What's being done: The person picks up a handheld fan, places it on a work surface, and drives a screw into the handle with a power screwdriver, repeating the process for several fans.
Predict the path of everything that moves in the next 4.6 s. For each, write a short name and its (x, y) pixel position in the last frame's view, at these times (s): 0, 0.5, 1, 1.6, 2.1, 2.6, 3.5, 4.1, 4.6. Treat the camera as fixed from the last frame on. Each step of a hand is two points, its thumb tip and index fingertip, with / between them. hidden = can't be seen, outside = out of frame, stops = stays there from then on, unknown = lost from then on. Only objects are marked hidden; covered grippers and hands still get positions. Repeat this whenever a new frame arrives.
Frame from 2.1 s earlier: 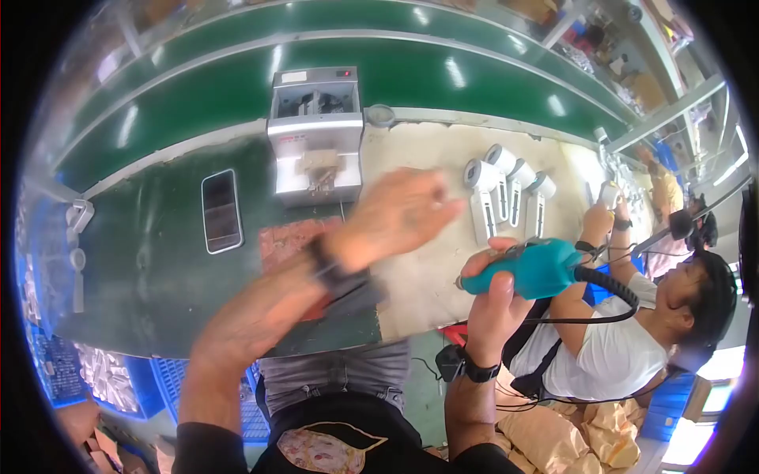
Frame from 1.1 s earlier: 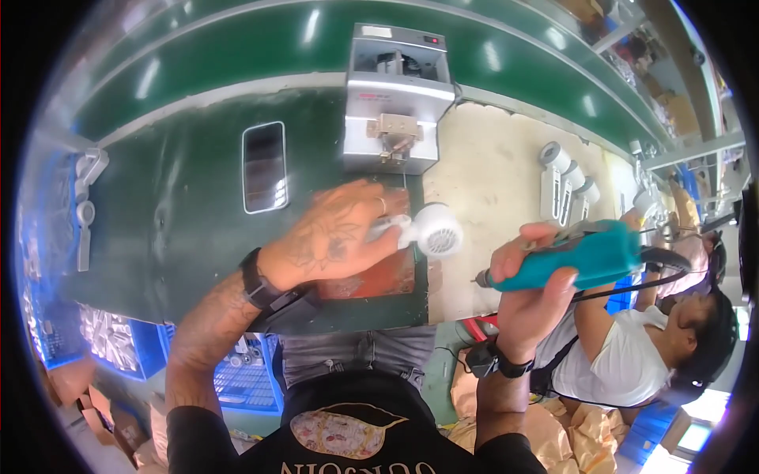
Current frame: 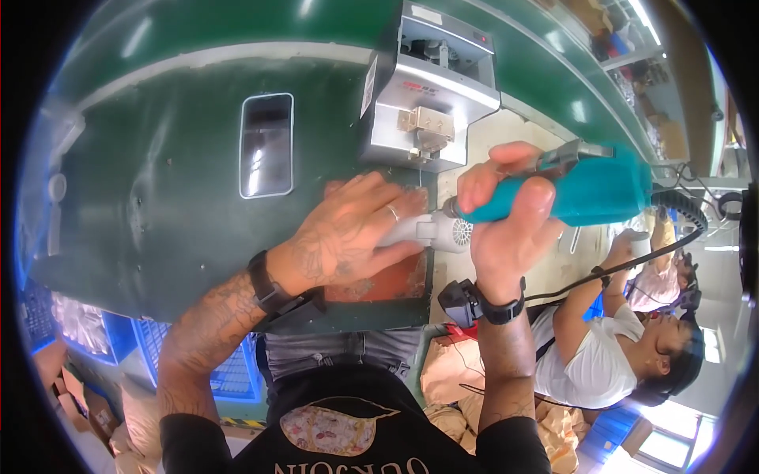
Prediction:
teal power screwdriver: (563, 192) (541, 195) (550, 173) (553, 169) (545, 236) (532, 239) (577, 335) (569, 346) (596, 296)
white handheld fan: (427, 231) (420, 231) (423, 229) (421, 231) (421, 229) (419, 230) (147, 170) stops
white handheld fan: (552, 183) (552, 183) (552, 183) (552, 183) (552, 183) (552, 183) (552, 183) (539, 193) (436, 244)
left hand: (407, 249)/(423, 201) (406, 248)/(420, 200) (405, 245)/(418, 200) (400, 244)/(410, 203) (403, 239)/(417, 201) (403, 246)/(409, 214) (523, 210)/(509, 182) (530, 203)/(523, 188) (409, 248)/(411, 224)
right hand: (543, 191)/(496, 150) (522, 195)/(480, 171) (534, 165)/(486, 144) (536, 145)/(486, 134) (532, 237)/(488, 197) (523, 244)/(483, 216) (567, 356)/(538, 307) (554, 366)/(535, 315) (609, 319)/(554, 241)

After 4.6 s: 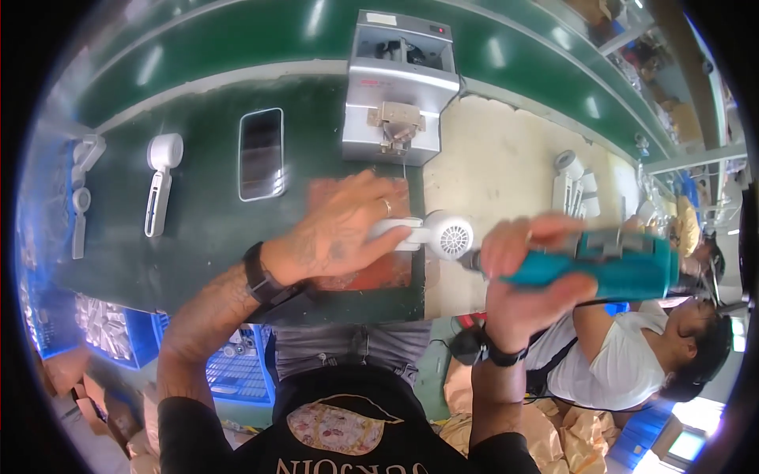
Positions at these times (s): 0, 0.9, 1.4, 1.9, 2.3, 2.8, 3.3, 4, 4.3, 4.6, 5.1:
teal power screwdriver: (584, 268) (517, 145) (505, 171) (497, 152) (483, 80) (518, 189) (504, 203) (569, 326) (568, 324) (580, 330) (571, 369)
white handheld fan: (161, 178) (161, 178) (161, 178) (161, 178) (161, 178) (161, 178) (161, 178) (161, 178) (149, 161) (114, 181) (114, 181)
white handheld fan: (425, 235) (412, 222) (406, 224) (407, 222) (401, 221) (409, 217) (404, 219) (353, 233) (170, 166) stops
left hand: (398, 240)/(399, 216) (397, 242)/(403, 194) (395, 244)/(403, 194) (395, 240)/(398, 199) (396, 242)/(401, 193) (393, 232)/(400, 192) (388, 232)/(396, 195) (332, 259)/(332, 227) (166, 191)/(156, 174) (444, 182)/(443, 149) (563, 187)/(547, 169)
right hand: (599, 292)/(532, 213) (495, 137)/(455, 123) (474, 172)/(446, 153) (465, 151)/(440, 152) (444, 66)/(428, 72) (506, 191)/(460, 158) (479, 208)/(448, 184) (611, 362)/(566, 309) (580, 356)/(541, 298) (565, 358)/(537, 300) (554, 390)/(536, 338)

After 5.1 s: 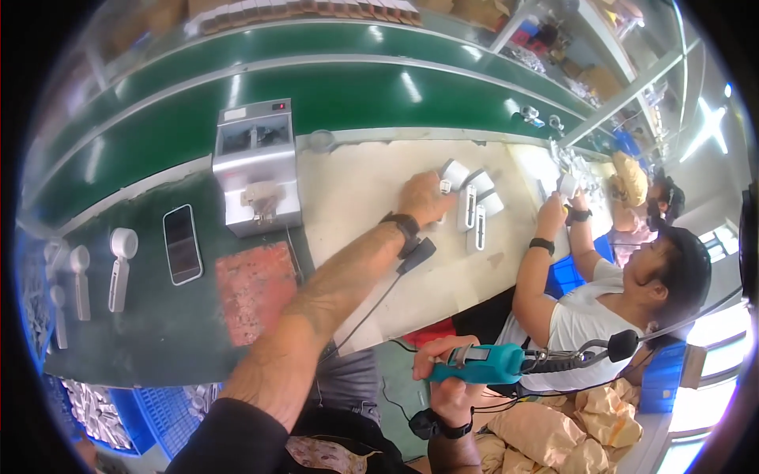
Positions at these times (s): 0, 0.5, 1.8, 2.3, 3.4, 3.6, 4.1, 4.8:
teal power screwdriver: (478, 364) (424, 303) (283, 142) (311, 208) (287, 148) (282, 147) (318, 239) (319, 241)
white handheld fan: (447, 185) (321, 268) (284, 281) (293, 275) (289, 277) stops
left hand: (454, 196)/(437, 186) (311, 278)/(305, 264) (293, 292)/(291, 258) (290, 294)/(286, 254) (290, 293)/(284, 257) (288, 293)/(284, 256) (282, 284)/(286, 261) (280, 284)/(280, 259)
right hand: (454, 388)/(436, 344) (402, 328)/(385, 290) (257, 144)/(263, 146) (279, 220)/(292, 198) (259, 149)/(263, 153) (254, 154)/(257, 160) (292, 254)/(294, 225) (287, 261)/(293, 244)

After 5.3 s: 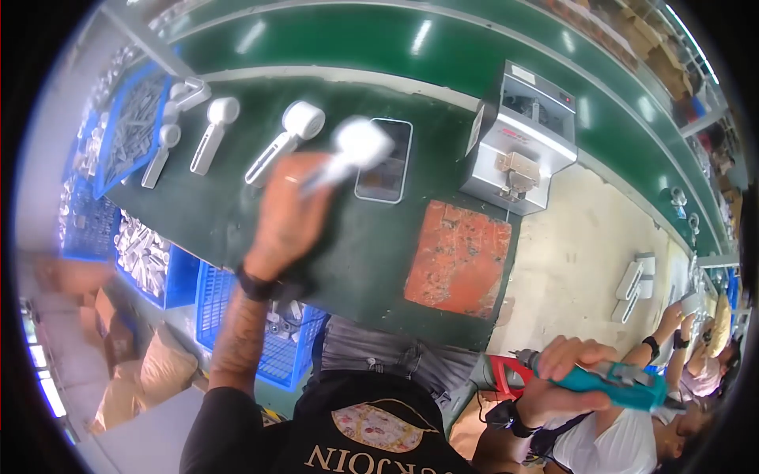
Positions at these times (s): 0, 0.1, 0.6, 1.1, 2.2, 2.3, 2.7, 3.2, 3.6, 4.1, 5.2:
teal power screwdriver: (607, 383) (601, 382) (607, 400) (590, 416) (625, 337) (642, 295) (599, 155) (616, 229) (602, 233) (595, 226) (604, 261)
white handheld fan: (286, 141) (296, 121) (234, 123) stops
white handheld fan: (339, 164) (314, 140) (286, 141) stops
white handheld fan: (634, 274) (634, 274) (634, 274) (624, 270) (510, 262) (508, 257) (495, 258) (504, 261) stops
white handheld fan: (632, 299) (632, 299) (632, 299) (623, 295) (572, 279) stops
left hand: (324, 188)/(328, 164) (293, 167)/(296, 145) (620, 278)/(624, 252) (610, 291)/(619, 267) (492, 267)/(503, 244) (490, 269)/(500, 242) (487, 277)/(502, 241) (490, 272)/(503, 237) (487, 274)/(500, 241) (489, 273)/(501, 241) (486, 265)/(500, 236)
right hand: (607, 411)/(588, 356) (591, 403)/(573, 352) (592, 416)/(577, 368) (576, 427)/(568, 383) (622, 354)/(589, 288) (649, 310)/(606, 239) (575, 140)/(553, 134) (605, 219)/(573, 189) (585, 226)/(563, 210) (577, 217)/(552, 208) (594, 263)/(566, 225)

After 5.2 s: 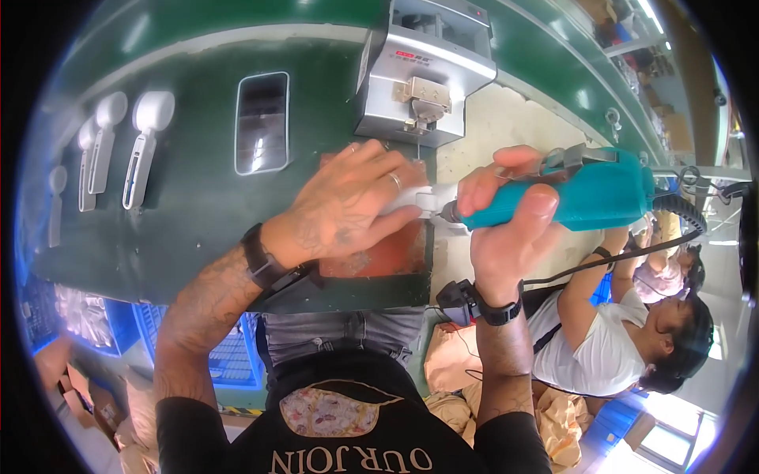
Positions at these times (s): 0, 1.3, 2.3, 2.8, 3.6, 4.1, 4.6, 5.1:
teal power screwdriver: (560, 197) (557, 325) (568, 331) (555, 290) (532, 68) (563, 152) (537, 160) (553, 124)
white handheld fan: (426, 200) (318, 138) (158, 120) stops
white handheld fan: (512, 209) (512, 209) (512, 209) (521, 231) (410, 204) (425, 204) stops
left hand: (407, 213)/(417, 177) (300, 176)/(287, 138) (384, 158)/(380, 115) (504, 231)/(503, 207) (407, 227)/(418, 178) stops
right hand: (551, 204)/(500, 154) (565, 354)/(530, 295) (548, 357)/(525, 294) (539, 299)/(516, 263) (509, 47)/(470, 49) (549, 134)/(502, 112) (513, 155)/(477, 141) (524, 100)/(480, 92)

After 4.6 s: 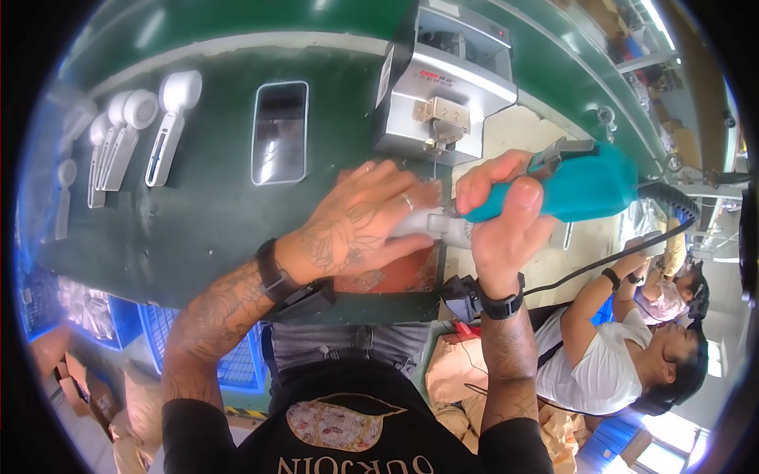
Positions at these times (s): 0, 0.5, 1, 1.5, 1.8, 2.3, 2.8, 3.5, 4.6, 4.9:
teal power screwdriver: (555, 190) (573, 155) (546, 104) (573, 234) (562, 232) (583, 307) (580, 363) (579, 371) (560, 238) (560, 238)
white handheld fan: (173, 122) (173, 122) (173, 122) (173, 122) (173, 122) (173, 122) (174, 94) (160, 123) stops
white handheld fan: (436, 224) (440, 221) (433, 218) (438, 219) (434, 218) (445, 266) (200, 111) (183, 129) stops
white handheld fan: (570, 208) (570, 208) (570, 208) (570, 208) (570, 208) (570, 208) (570, 208) (558, 191) (413, 278) (420, 285)
left hand: (420, 239)/(434, 192) (420, 240)/(433, 195) (415, 235)/(430, 194) (416, 231)/(433, 205) (418, 231)/(437, 194) (408, 272)/(430, 249) (201, 134)/(191, 106) (544, 199)/(543, 184) (394, 290)/(422, 273) (394, 289)/(432, 280)
right hand: (534, 187)/(497, 166) (549, 133)/(503, 117) (519, 88)/(484, 91) (564, 246)/(514, 189) (537, 235)/(500, 200) (582, 325)/(540, 273) (566, 386)/(544, 327) (559, 389)/(534, 334) (433, 336)/(461, 305) (418, 326)/(441, 296)

